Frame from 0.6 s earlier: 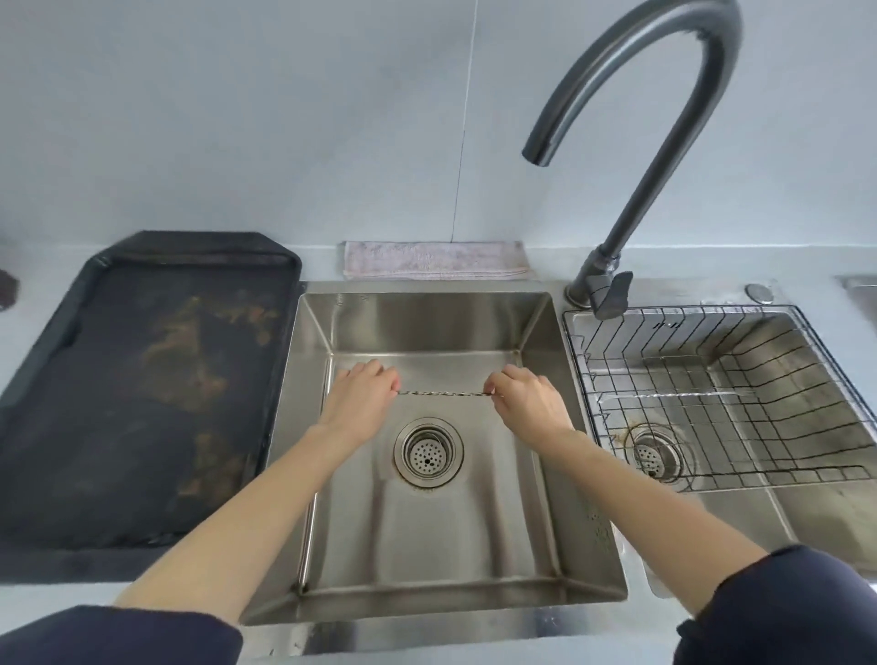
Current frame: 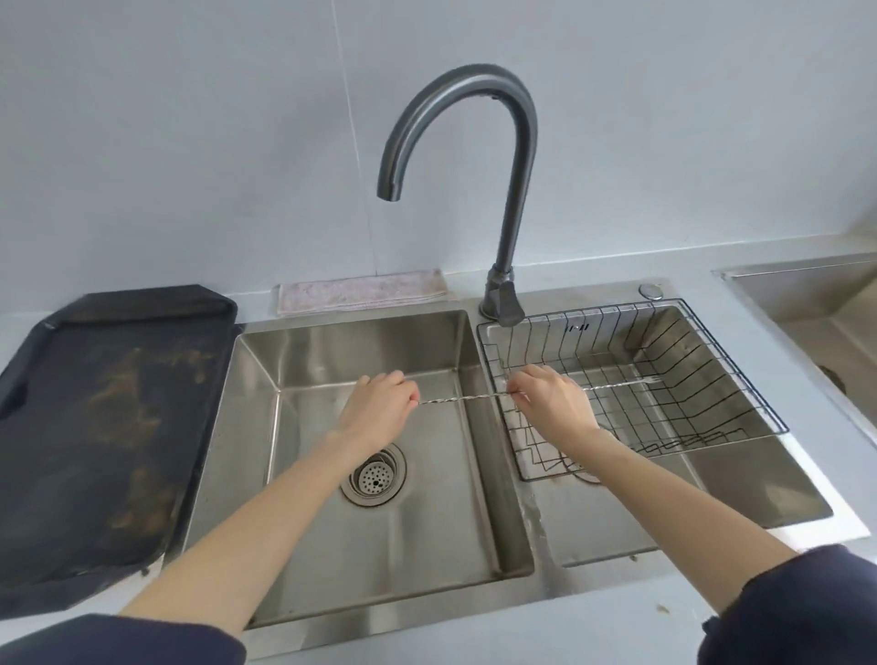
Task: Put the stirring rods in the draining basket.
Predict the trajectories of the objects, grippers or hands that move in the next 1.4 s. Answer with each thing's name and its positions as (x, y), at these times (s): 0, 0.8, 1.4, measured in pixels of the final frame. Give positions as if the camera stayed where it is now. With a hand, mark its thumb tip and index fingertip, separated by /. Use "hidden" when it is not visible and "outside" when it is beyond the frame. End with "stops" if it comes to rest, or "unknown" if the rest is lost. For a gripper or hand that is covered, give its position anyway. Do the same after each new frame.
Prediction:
twisted metal stirring rod: (463, 398) (620, 396) (613, 418)
left hand: (420, 391)/(421, 392) (580, 397)/(579, 401) (569, 417)/(569, 421)
right hand: (525, 386)/(516, 384) (670, 380)/(659, 384) (656, 402)/(647, 407)

